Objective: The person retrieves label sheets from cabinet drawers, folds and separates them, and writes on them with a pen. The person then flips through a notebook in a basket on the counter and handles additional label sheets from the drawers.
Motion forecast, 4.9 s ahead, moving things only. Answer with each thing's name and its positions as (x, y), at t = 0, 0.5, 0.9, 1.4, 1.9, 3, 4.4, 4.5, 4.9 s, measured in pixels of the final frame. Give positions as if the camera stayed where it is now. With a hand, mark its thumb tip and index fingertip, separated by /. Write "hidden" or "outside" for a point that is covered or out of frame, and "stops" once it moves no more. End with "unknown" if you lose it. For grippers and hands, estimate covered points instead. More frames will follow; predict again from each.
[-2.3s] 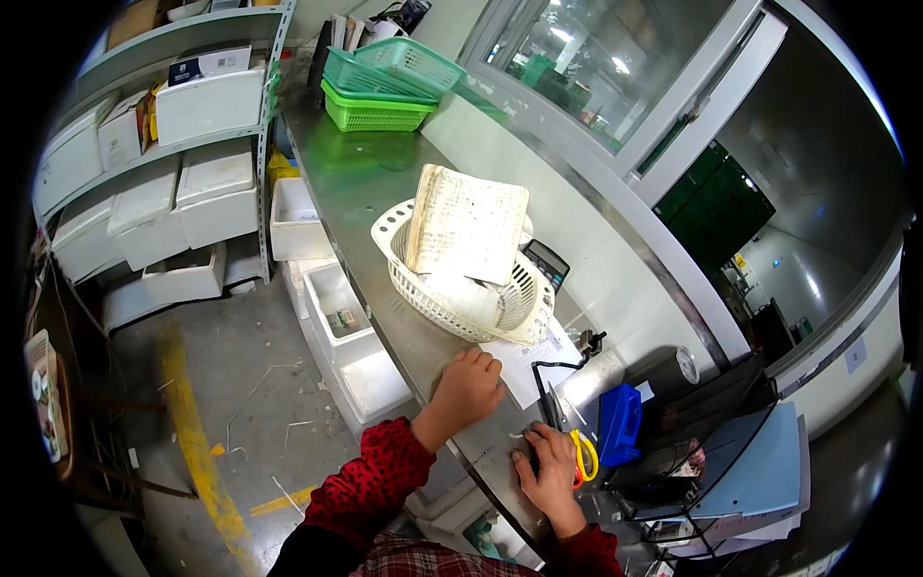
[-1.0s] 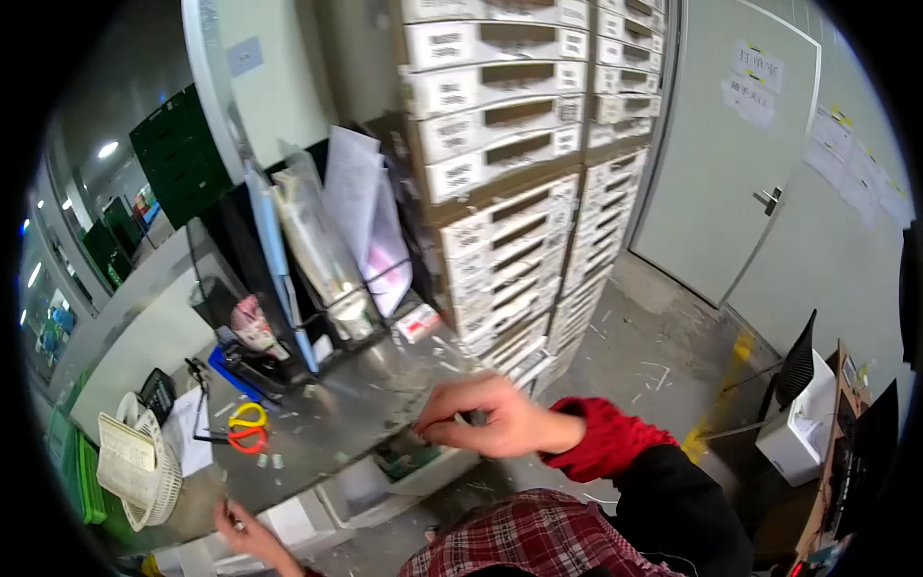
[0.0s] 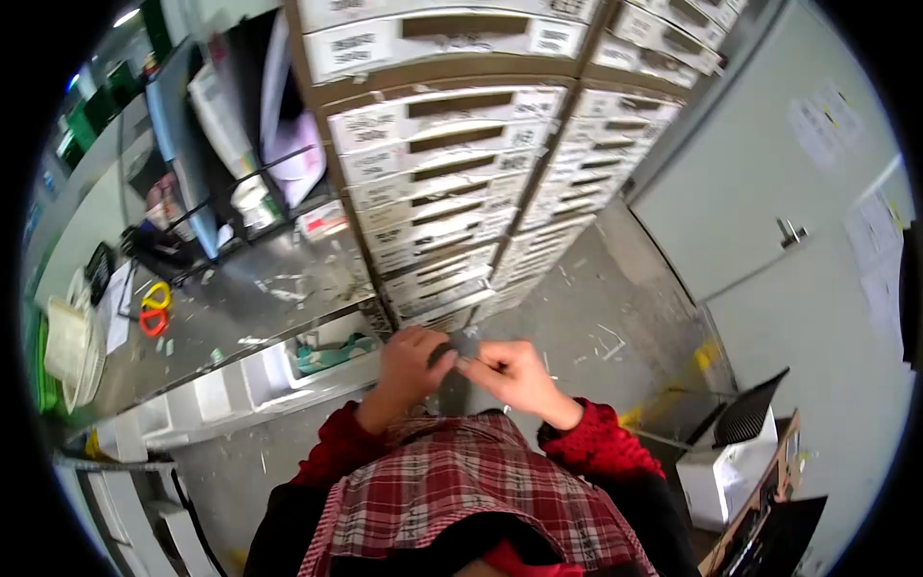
white cardboard drawer: (555, 206) (555, 206) (574, 196) (651, 223) stops
large white grid-backed label sheet: hidden hidden hidden (610, 223) (602, 225) (619, 249) (603, 444) stops
left hand: (450, 355)/(443, 341) (502, 373)/(495, 360) (557, 367)/(551, 354) (593, 298)/(592, 276) (605, 267)/(598, 243) (609, 245)/(608, 240) (602, 268)/(589, 233) (601, 264)/(589, 235) (604, 259)/(597, 251)
right hand: (461, 363)/(497, 377) (546, 261)/(556, 289) (586, 188)/(583, 195) (637, 273)/(635, 283) (631, 260)/(624, 242) (705, 266)/(707, 259) (619, 248)/(609, 217) (625, 258)/(618, 229) (631, 256)/(628, 250)

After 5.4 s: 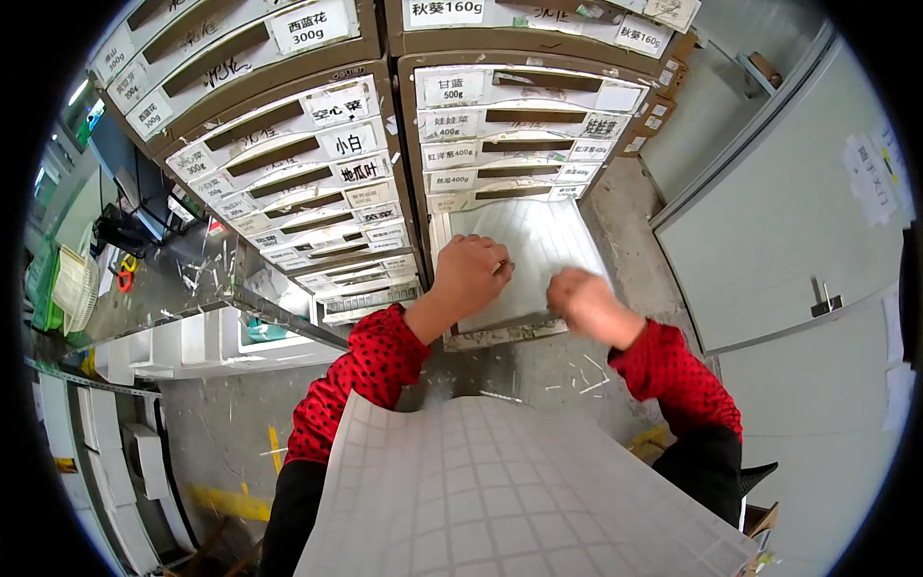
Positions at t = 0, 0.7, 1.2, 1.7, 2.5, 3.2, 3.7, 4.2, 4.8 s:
green printed label sheet: (531, 263) (505, 233) (278, 324) (173, 380) (173, 375) (167, 382) (166, 379) (166, 387) (151, 393)
left hand: (507, 269)/(501, 265) (318, 239)/(382, 206) (197, 327)/(199, 313) (135, 392)/(132, 378) (133, 394)/(129, 375) (124, 399)/(120, 378) (141, 410)/(124, 395) (144, 419)/(132, 400) (145, 436)/(132, 415)
right hand: (564, 305)/(562, 300) (701, 161)/(694, 172) (371, 285)/(360, 238) (209, 348)/(195, 322) (213, 352)/(207, 340) (198, 344)/(201, 342) (203, 321)/(195, 273) (207, 334)/(188, 292) (148, 339)/(144, 330)

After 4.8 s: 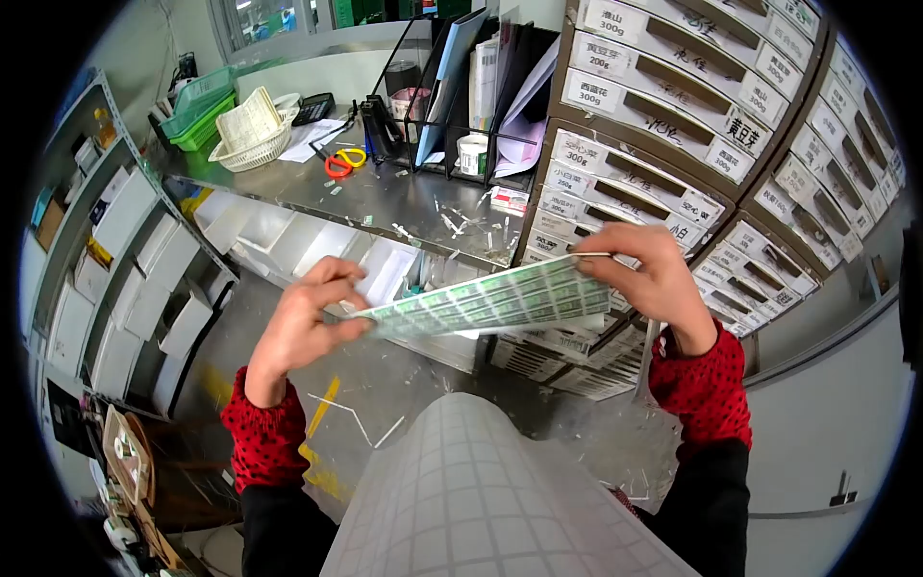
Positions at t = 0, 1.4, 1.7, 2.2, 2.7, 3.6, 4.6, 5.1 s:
green printed label sheet: (490, 300) (524, 274) (555, 264) (520, 309) (553, 321) (537, 297) (442, 250) (438, 298)
left hand: (372, 326)/(373, 295) (472, 311)/(464, 255) (459, 263)/(475, 227) (507, 255)/(508, 248) (501, 237)/(502, 245) (556, 207)/(558, 217) (356, 121)/(366, 132) (339, 191)/(350, 198)
right hand: (584, 265)/(578, 254) (545, 243)/(521, 198) (570, 241)/(543, 185) (546, 246)/(545, 228) (538, 252)/(551, 239) (632, 258)/(619, 231) (715, 368)/(724, 350) (779, 249)/(784, 226)

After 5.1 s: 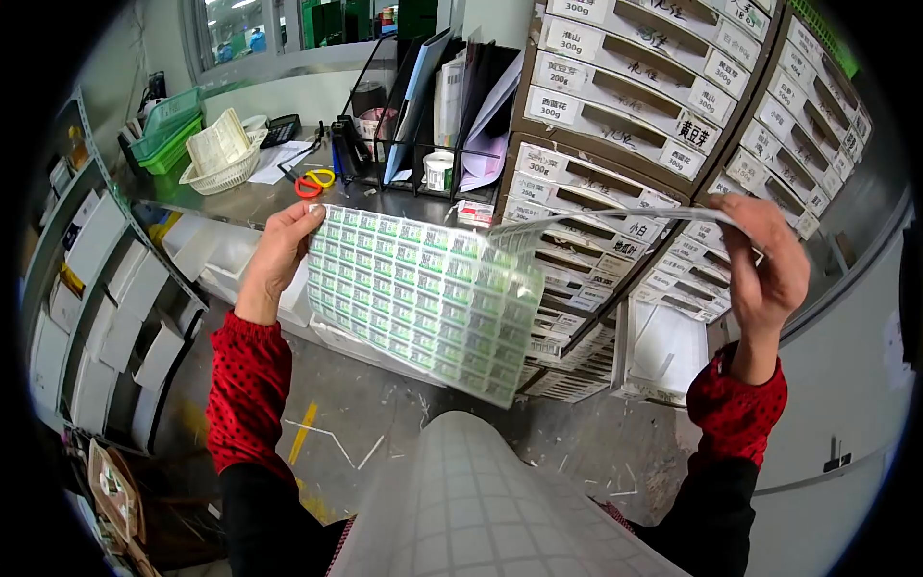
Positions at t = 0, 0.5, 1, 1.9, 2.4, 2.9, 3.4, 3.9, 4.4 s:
green printed label sheet: (425, 300) (446, 351) (504, 361) (536, 314) (582, 335) (629, 370) (659, 372) (684, 395) (681, 360)
narrow strip of green labels: hidden hidden hidden hidden hidden (563, 360) (606, 375) (618, 350) (585, 330)
left hand: (319, 208)/(329, 215) (386, 273)/(380, 224) (517, 342)/(520, 335) (513, 279)/(520, 287) (546, 269)/(551, 254) (607, 308)/(612, 306) (641, 326)/(643, 317) (633, 299)/(633, 293) (565, 273)/(568, 270)
right hand: (727, 229)/(728, 207) (665, 176)/(655, 157) (554, 248)/(550, 213) (583, 257)/(595, 239) (588, 304)/(585, 294) (630, 323)/(625, 314) (664, 346)/(661, 325) (711, 354)/(710, 344) (721, 376)/(721, 379)

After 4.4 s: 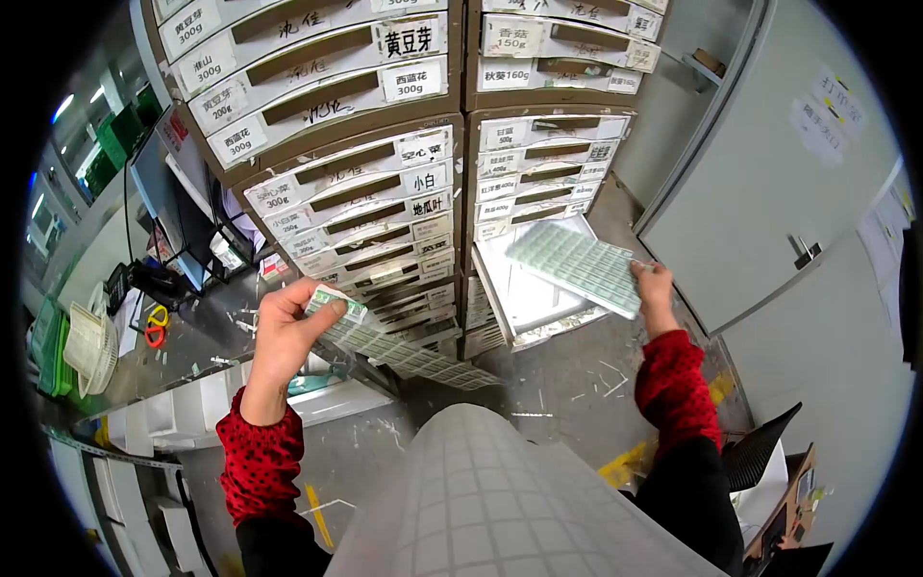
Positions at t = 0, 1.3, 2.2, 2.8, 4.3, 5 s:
narrow strip of green labels: (401, 351) (127, 448) (129, 397) (124, 374) (135, 357) (135, 360)
left hand: (341, 308)/(343, 302) (113, 494)/(110, 485) (127, 412)/(118, 411) (126, 393)/(122, 383) (133, 364)/(131, 351) (133, 364)/(132, 357)
right hand: (628, 261)/(630, 263) (318, 385)/(317, 391) (137, 346)/(136, 334) (138, 333)/(139, 325) (130, 347)/(129, 345) (131, 344)/(131, 343)

